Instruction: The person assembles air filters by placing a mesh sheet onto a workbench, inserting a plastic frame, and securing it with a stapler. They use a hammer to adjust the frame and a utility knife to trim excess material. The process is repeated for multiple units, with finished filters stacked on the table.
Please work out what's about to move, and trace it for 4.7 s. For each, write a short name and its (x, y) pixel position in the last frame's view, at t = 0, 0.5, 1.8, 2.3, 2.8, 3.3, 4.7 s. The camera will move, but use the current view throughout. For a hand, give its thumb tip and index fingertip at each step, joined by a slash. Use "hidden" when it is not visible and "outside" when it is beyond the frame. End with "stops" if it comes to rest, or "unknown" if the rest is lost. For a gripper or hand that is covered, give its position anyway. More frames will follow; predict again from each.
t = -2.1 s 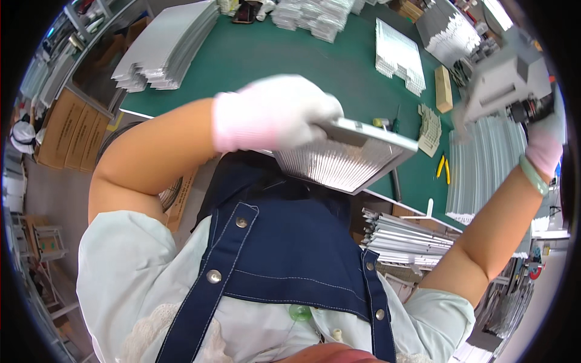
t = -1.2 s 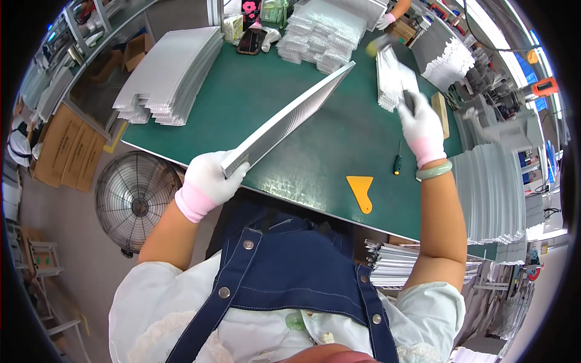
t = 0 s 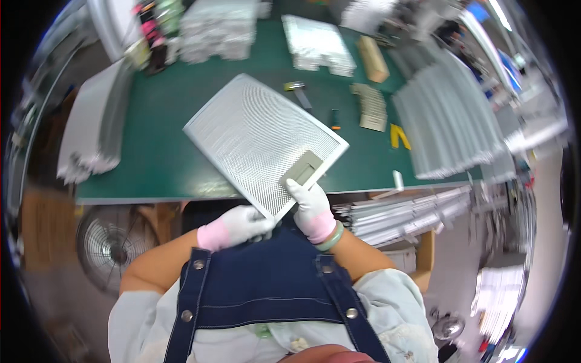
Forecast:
aluminium-framed mesh filter: (265, 145) (521, 151) hidden hidden hidden hidden hidden
aluminium-framed mesh filter: hidden hidden (482, 81) (235, 107) (203, 148) (214, 151) (205, 154)
black-handled hammer: (302, 98) (302, 98) (302, 98) (308, 106) (311, 111) (270, 98) (293, 103)
left hand: (269, 226)/(272, 225) (242, 188)/(245, 173) (198, 164)/(197, 145) (242, 136)/(252, 133) (239, 171)/(231, 139) (259, 137)/(249, 115) (169, 202)/(167, 210)
right hand: (296, 182)/(287, 176) (523, 202)/(526, 195) (497, 125)/(497, 111) (305, 166)/(305, 143) (309, 124)/(316, 121) (288, 117)/(282, 96) (258, 213)/(263, 214)

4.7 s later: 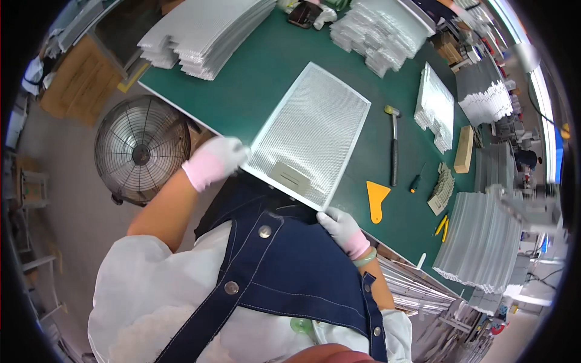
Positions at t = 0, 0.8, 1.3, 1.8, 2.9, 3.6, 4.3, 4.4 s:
aluminium-framed mesh filter: (310, 134) (520, 281) (524, 269) hidden hidden hidden hidden hidden
notched metal mesh sheet: (200, 23) (200, 23) (200, 23) (216, 18) outside (325, 133) stops
left hand: (249, 152)/(237, 155) (338, 212)/(333, 213) (312, 193)/(309, 194) (178, 16)/(169, 5) (194, 4)/outside (375, 22)/(360, 13) outside (365, 1)/outside
right hand: (318, 215)/(317, 216) (495, 331)/(498, 327) (518, 291)/(512, 295) (353, 217)/(363, 203) (383, 183)/(395, 173) (320, 179)/(335, 155) (320, 182)/(333, 156) (331, 181)/(338, 158)

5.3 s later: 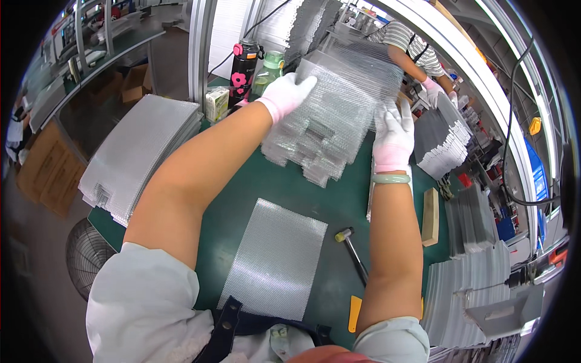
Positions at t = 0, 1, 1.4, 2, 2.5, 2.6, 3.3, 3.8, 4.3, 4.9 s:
notched metal mesh sheet: (343, 95) (278, 274) (274, 277) (278, 275) (283, 267) (285, 264) stops
left hand: (314, 79)/(299, 81) (239, 297)/(232, 267) (235, 292)/(232, 267) (235, 293)/(238, 274) (247, 281)/(250, 260) (248, 282)/(251, 259) (238, 304)/(247, 268) stops
right hand: (388, 113)/(399, 99) (293, 316)/(313, 303) (290, 314)/(308, 303) (290, 317)/(306, 306) (298, 303)/(310, 284) (298, 304)/(311, 284) (382, 193)/(391, 197) (378, 194)/(384, 195) (380, 188)/(382, 187) (382, 198)/(382, 199)

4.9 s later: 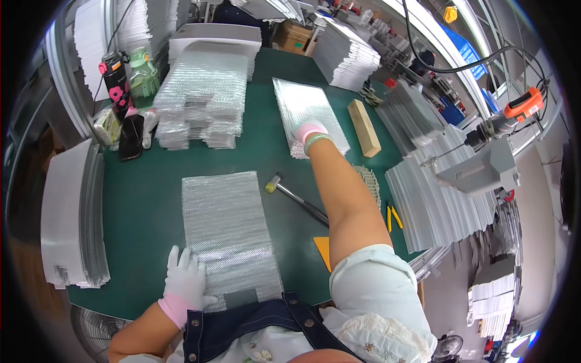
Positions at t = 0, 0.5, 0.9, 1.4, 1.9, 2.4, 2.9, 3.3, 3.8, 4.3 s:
notched metal mesh sheet: (307, 113) (320, 88) (329, 55) (212, 255) (289, 213) (335, 190) (369, 170) (235, 235) stops
notched metal mesh sheet: hidden (320, 88) (329, 55) (205, 245) (286, 209) (336, 194) (332, 230) stops
left hand: (216, 301)/(199, 262) (214, 301)/(198, 261) (215, 295)/(197, 263) (252, 292)/(270, 268) (268, 314)/(264, 297) (293, 276)/(255, 238) (323, 269)/(302, 235) (212, 277)/(179, 255) (211, 267)/(193, 262) (209, 268)/(191, 266)
right hand: (304, 132)/(305, 133) (334, 108)/(336, 109) (367, 103)/(369, 94) (283, 339)/(277, 334) (348, 270)/(358, 245) (363, 249)/(377, 227) (392, 244)/(393, 227) (271, 273)/(291, 242) (265, 266)/(282, 239) (263, 267)/(281, 240)

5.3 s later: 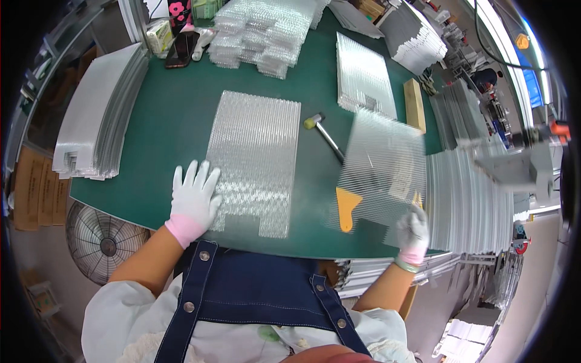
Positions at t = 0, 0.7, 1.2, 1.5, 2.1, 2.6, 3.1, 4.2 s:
notched metal mesh sheet: (254, 162) (254, 162) (254, 162) (255, 167) (250, 166) (247, 169) (253, 191) (236, 220)
notched metal mesh sheet: (383, 172) (366, 80) (366, 86) stops
grey-green plastic latch: hidden hidden hidden (395, 192) (395, 192) (395, 192) (388, 194) (249, 259)
left hand: (216, 198)/(215, 169) (214, 206)/(212, 175) (215, 202)/(215, 170) (217, 196)/(219, 168) (230, 223)/(221, 210) (235, 236)/(233, 211) (207, 276)/(207, 262) (224, 241)/(230, 239)
right hand: (416, 216)/(412, 205) (393, 89)/(391, 87) (399, 88)/(414, 84) (288, 215)/(288, 194) (268, 230)/(269, 215) (254, 237)/(255, 214) (383, 202)/(390, 187) (258, 254)/(254, 247)

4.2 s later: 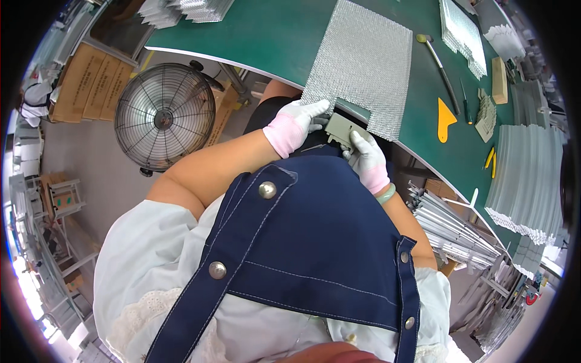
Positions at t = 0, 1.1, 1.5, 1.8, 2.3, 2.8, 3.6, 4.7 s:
grey-green plastic latch: (346, 131) (344, 124) (347, 124) (348, 124) (354, 123) (359, 121) (363, 131) (394, 132)
left hand: (326, 102)/(330, 106) (326, 102)/(332, 107) (335, 116)/(331, 126) (334, 117)/(331, 127) (337, 110)/(338, 122) (363, 94)/(381, 81) (364, 113)/(381, 97) (375, 153)/(397, 125)
right hand: (354, 132)/(350, 127) (353, 126)/(345, 122) (370, 127)/(364, 126) (377, 127)/(369, 125) (380, 129)/(374, 128) (360, 127)/(342, 134) (366, 137)/(351, 137) (439, 219)/(433, 216)

